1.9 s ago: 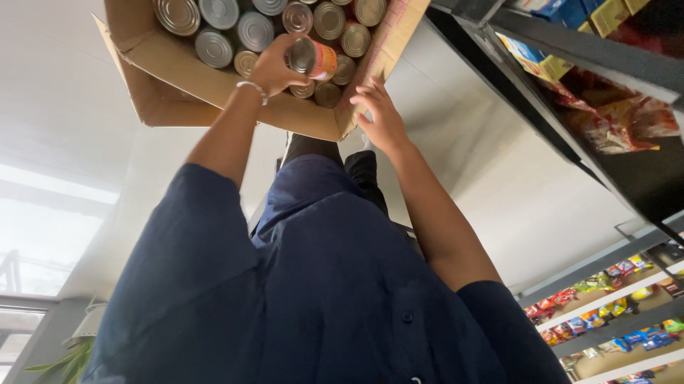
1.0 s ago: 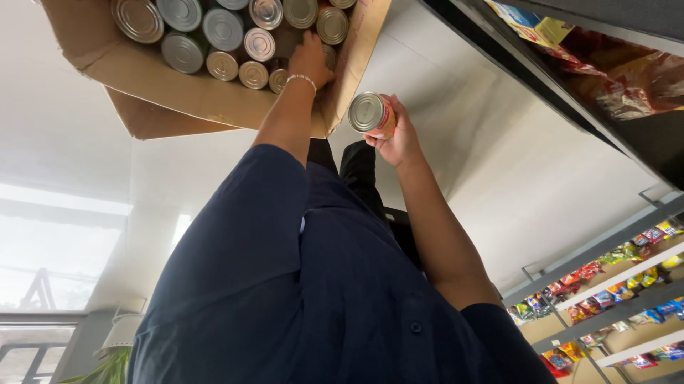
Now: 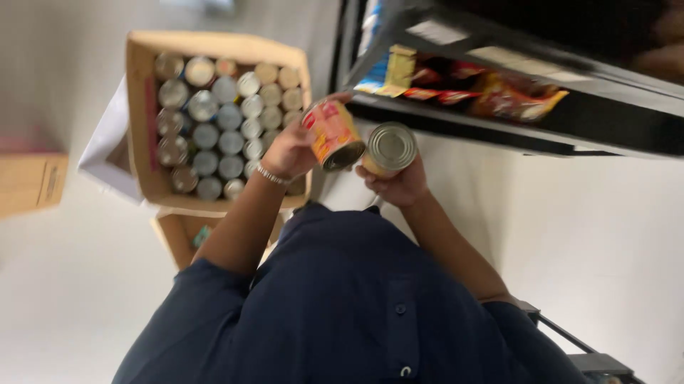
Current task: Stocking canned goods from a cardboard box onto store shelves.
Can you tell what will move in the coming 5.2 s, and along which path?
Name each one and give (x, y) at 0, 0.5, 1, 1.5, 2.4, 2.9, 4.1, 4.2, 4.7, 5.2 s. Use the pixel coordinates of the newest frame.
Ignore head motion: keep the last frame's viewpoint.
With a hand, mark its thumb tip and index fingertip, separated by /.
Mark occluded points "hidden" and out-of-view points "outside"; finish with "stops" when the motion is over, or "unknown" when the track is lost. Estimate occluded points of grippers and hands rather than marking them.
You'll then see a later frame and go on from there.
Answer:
orange meat loaf can: (389, 150) (557, 165) (643, 156) (630, 149) (610, 146) (602, 118) outside outside outside hidden
orange meat loaf can: (333, 135) (550, 64) outside outside outside outside outside outside outside hidden
left hand: (311, 134)/(348, 98) (538, 91)/(580, 5) outside (564, 15)/outside outside (673, 12)/outside outside outside (282, 88)/(280, 69) (272, 148)/(266, 115)
right hand: (402, 135)/(371, 139) (576, 177)/(529, 140) (652, 177)/(598, 111) (631, 160)/(579, 113) (617, 153)/(565, 117) (575, 129)/(582, 86) (551, 81)/(592, 41) (546, 81)/(583, 41) (410, 119)/(403, 108) (324, 137)/(318, 131)

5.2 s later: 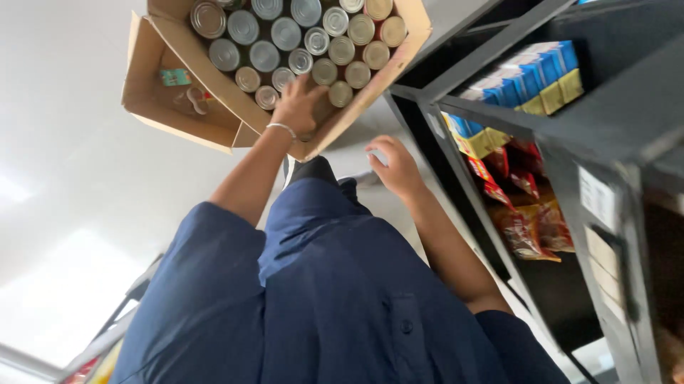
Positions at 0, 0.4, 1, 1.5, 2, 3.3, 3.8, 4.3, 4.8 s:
orange meat loaf can: (324, 73) (324, 73) (324, 73) (324, 73) (313, 73) (365, 87) (431, 49) (510, 135) (567, 222)
orange meat loaf can: (340, 94) (340, 94) (340, 94) (340, 94) (340, 94) hidden (332, 132) (377, 110) (509, 188)
left hand: (310, 121)/(326, 85) (332, 105)/(353, 86) (328, 114)/(345, 98) (325, 112)/(344, 95) (324, 116)/(341, 101) (345, 98)/(349, 93) (326, 134)/(340, 119) (362, 101)/(379, 84) (469, 205)/(522, 163)
right hand: (369, 159)/(368, 151) (359, 116)/(357, 108) (356, 117)/(354, 113) (354, 118)/(352, 113) (353, 118)/(351, 114) (348, 124)/(353, 101) (434, 94)/(390, 97) (503, 140)/(450, 128) (544, 196)/(521, 171)

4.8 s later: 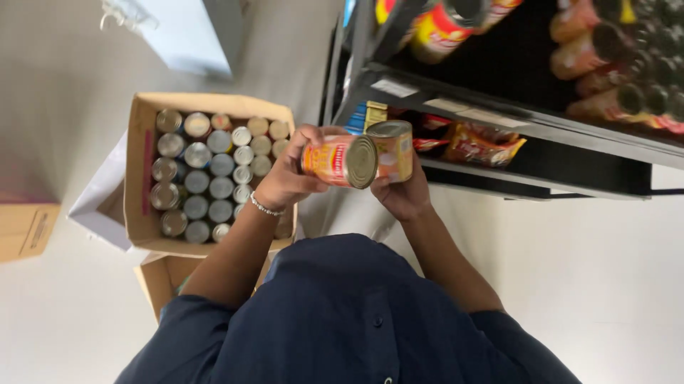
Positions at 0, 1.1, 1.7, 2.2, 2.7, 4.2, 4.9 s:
orange meat loaf can: (391, 151) outside (642, 134) (579, 27) outside hidden hidden
orange meat loaf can: (340, 161) (555, 39) (588, 50) stops
left hand: (327, 189)/(324, 143) (545, 62)/outside (559, 139)/(620, 103) (537, 49)/outside outside (323, 201)/(313, 191) (270, 146)/(269, 134)
right hand: (414, 143)/(383, 141) (657, 120)/(606, 115) (596, 107)/(541, 107) (553, 97)/(578, 53) (495, 87)/(518, 65) (350, 187)/(345, 185) (288, 154)/(278, 136)

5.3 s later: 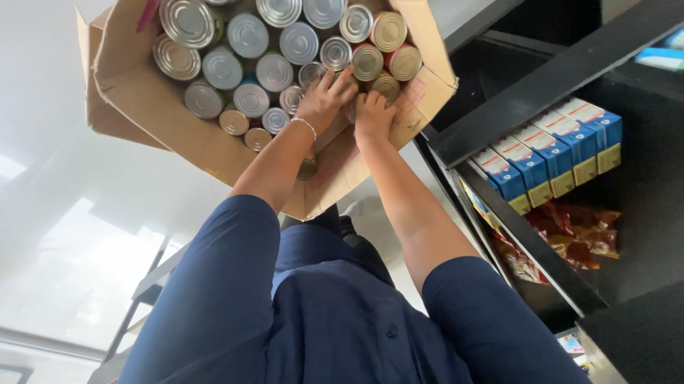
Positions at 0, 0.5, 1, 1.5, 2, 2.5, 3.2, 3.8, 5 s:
orange meat loaf can: (340, 85) (337, 127) outside outside outside outside outside stops
orange meat loaf can: (359, 110) (366, 173) outside outside outside outside outside outside (636, 364)
left hand: (339, 99)/(354, 84) (338, 122)/(338, 84) (397, 280)/(439, 257) outside outside outside outside (666, 270)/outside outside
right hand: (360, 123)/(365, 98) (367, 174)/(377, 136) outside/(455, 313) outside outside outside outside (574, 339)/(631, 367) (421, 363)/(444, 378)

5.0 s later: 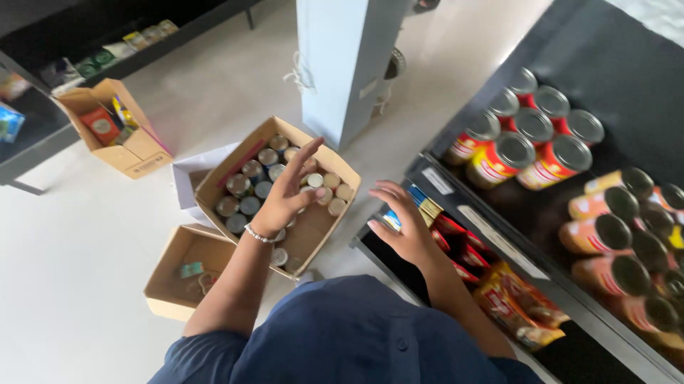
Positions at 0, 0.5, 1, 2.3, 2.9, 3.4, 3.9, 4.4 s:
orange meat loaf can: (315, 186) (315, 186) (315, 186) (315, 186) (315, 186) (315, 186) (302, 181) (273, 165)
orange meat loaf can: hidden (330, 207) (330, 207) (330, 207) (330, 207) (330, 207) (323, 215) (316, 218)
left hand: (322, 196)/(320, 143) (289, 190)/(294, 151) (311, 138)/(323, 94) (381, 109)/(381, 87) (298, 193)/(299, 195) (289, 209)/(285, 209) (302, 189)/(309, 171) (268, 171)/(268, 162)
right hand: (373, 224)/(372, 193) (339, 208)/(355, 172) (361, 170)/(369, 142) (394, 147)/(395, 131) (345, 181)/(343, 180) (322, 196)/(323, 194) (314, 207)/(316, 191) (312, 213)/(315, 198)

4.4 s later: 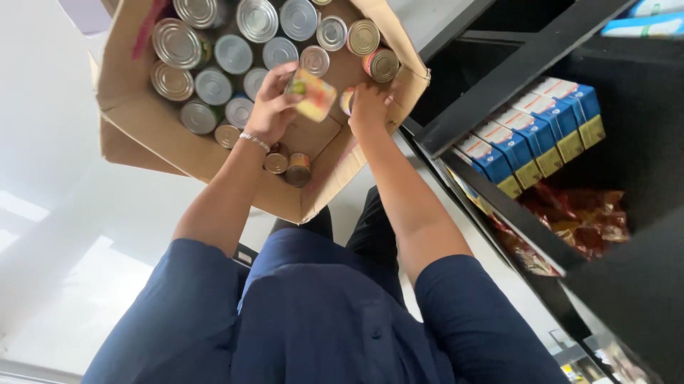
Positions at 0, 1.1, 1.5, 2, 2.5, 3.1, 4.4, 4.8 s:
orange meat loaf can: (311, 95) (456, 266) (550, 322) outside outside (673, 320) (664, 353) (664, 353)
orange meat loaf can: (354, 101) (510, 339) (585, 381) outside outside outside outside outside
left hand: (302, 102)/(296, 67) (512, 313)/(532, 358) outside outside outside (649, 360)/outside outside outside
right hand: (356, 119)/(363, 91) outside/(543, 328) outside outside outside outside (639, 380)/outside (630, 369)/(663, 382)

